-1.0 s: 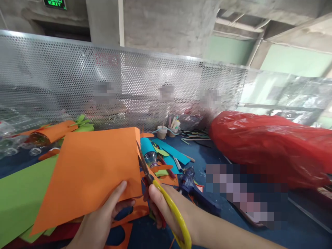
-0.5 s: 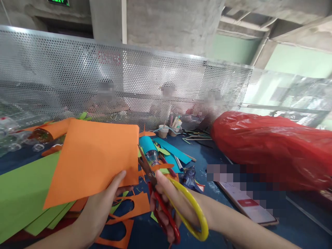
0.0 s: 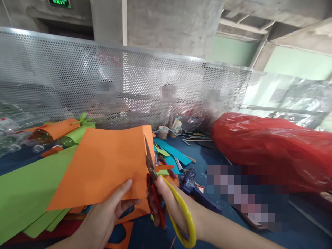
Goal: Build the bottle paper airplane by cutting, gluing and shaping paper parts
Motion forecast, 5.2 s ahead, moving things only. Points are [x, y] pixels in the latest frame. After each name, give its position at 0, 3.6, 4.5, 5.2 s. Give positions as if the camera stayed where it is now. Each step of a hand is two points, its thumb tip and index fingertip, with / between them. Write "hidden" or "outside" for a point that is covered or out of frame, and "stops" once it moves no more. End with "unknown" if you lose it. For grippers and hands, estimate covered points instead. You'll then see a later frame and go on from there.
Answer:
scissors with red and yellow handles: [155, 181] [162, 176] stops
large orange paper sheet: [106, 166] [141, 170] [117, 194] [120, 194]
left hand: [133, 177]/[123, 164] [141, 171]/[139, 185] [133, 139]/[137, 139] [136, 141]/[136, 144]
right hand: [154, 175]/[149, 207] [158, 168]/[163, 204] [154, 178]/[140, 182] [155, 180]/[145, 174]

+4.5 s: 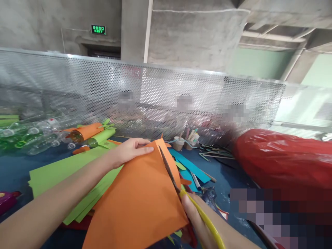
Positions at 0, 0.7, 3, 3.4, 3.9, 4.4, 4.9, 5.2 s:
large orange paper sheet: [137, 201] [140, 201] [144, 202] [144, 203] [142, 202] [142, 202] [142, 206] [143, 208]
left hand: [155, 149]/[157, 149] [157, 151]/[156, 154] [160, 152]/[158, 156] [159, 152]/[157, 155] [159, 148]/[158, 155] [158, 147]/[158, 154] [161, 152]/[161, 158] [163, 154]/[164, 161]
right hand: [176, 191]/[158, 193] [177, 194]/[163, 185] unknown

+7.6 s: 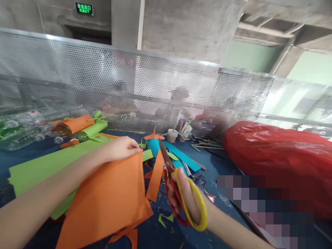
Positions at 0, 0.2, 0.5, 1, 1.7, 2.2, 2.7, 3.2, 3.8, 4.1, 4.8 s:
scissors with red and yellow handles: [174, 176] [174, 168] [170, 183] [167, 197] [160, 220] stops
large orange paper sheet: [109, 197] [103, 189] [109, 187] [107, 183] stops
orange paper strip: [156, 176] [156, 176] [156, 176] [153, 171] [146, 150] [151, 182] [154, 184] [154, 185] [157, 188] [157, 187] [152, 180]
left hand: [142, 151]/[140, 150] [132, 152]/[133, 148] [139, 151]/[140, 145] [155, 163]/[156, 159] [144, 143]/[145, 142] [151, 184]/[146, 181] [154, 199]/[158, 197] [154, 200]/[156, 196] [156, 206]/[155, 206] [156, 204]/[153, 204] [153, 196]/[147, 196]
right hand: [173, 164]/[169, 191] [171, 164]/[176, 189] [162, 183]/[173, 194] unknown

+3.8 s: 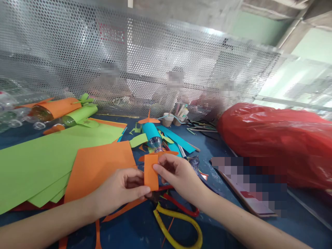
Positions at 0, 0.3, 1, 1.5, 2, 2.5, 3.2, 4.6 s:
orange paper strip: [151, 172] [151, 171] [145, 164] [143, 161] [140, 163] [139, 165] [138, 163] [142, 156]
left hand: [151, 187]/[150, 188] [151, 186]/[148, 186] [148, 178]/[142, 178] [146, 175]/[141, 174] [146, 180]/[146, 177] [142, 167]/[139, 179] [142, 164]/[142, 180] [134, 158]/[134, 159]
right hand: [154, 164]/[160, 173] [154, 164]/[161, 172] [148, 179]/[155, 184] [150, 175]/[152, 180] [149, 178]/[151, 183] [149, 179]/[152, 184] [152, 170]/[154, 171] [162, 154]/[162, 149]

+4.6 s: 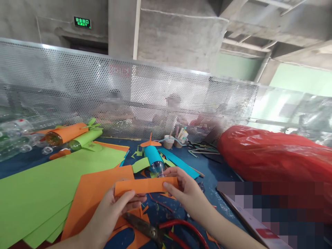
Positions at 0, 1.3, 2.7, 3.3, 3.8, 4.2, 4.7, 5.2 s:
scissors with red and yellow handles: [158, 237] [158, 237] [154, 230] [168, 187] [163, 201] stops
orange paper strip: [146, 185] [147, 183] [136, 170] [125, 158] [133, 154] [144, 162] [147, 164] [146, 164]
left hand: [137, 187]/[136, 188] [137, 183]/[135, 187] [131, 168]/[125, 174] [122, 159]/[120, 164] [126, 159]/[123, 159] [134, 169]/[130, 167] [135, 174]/[131, 170] [135, 172]/[132, 170]
right hand: [163, 182]/[163, 176] [166, 180]/[164, 174] [184, 237]/[178, 244] [166, 205]/[171, 215] [161, 211]/[168, 234] [161, 214]/[161, 226] [162, 214]/[163, 228] [164, 215]/[165, 228]

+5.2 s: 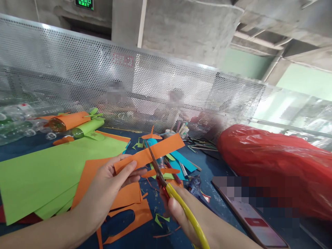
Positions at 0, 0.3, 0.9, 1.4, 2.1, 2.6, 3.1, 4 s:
scissors with red and yellow handles: [164, 185] [164, 185] [163, 186] [164, 200] [149, 237] stops
orange paper strip: [149, 154] [149, 154] [136, 160] [125, 152] [119, 162] hidden hidden hidden
short orange paper piece: hidden hidden [162, 148] [162, 148] [149, 188] [153, 195] [163, 201] [180, 158]
bottle airplane wrapped in blue paper: [153, 144] [153, 144] [153, 144] [153, 144] [153, 144] [163, 152] [171, 153] [182, 173]
left hand: [139, 160]/[135, 158] [139, 158]/[136, 157] [139, 160]/[135, 160] [124, 146]/[124, 152] [127, 162]/[127, 158] [154, 155]/[152, 150] [163, 159]/[160, 152] [155, 169]/[154, 163]
right hand: [166, 197]/[165, 210] [166, 196]/[170, 210] [161, 193]/[168, 206] [157, 213]/[175, 224] [158, 196]/[153, 187] [164, 193]/[162, 196] [167, 208]/[161, 211] [187, 151]/[182, 143]

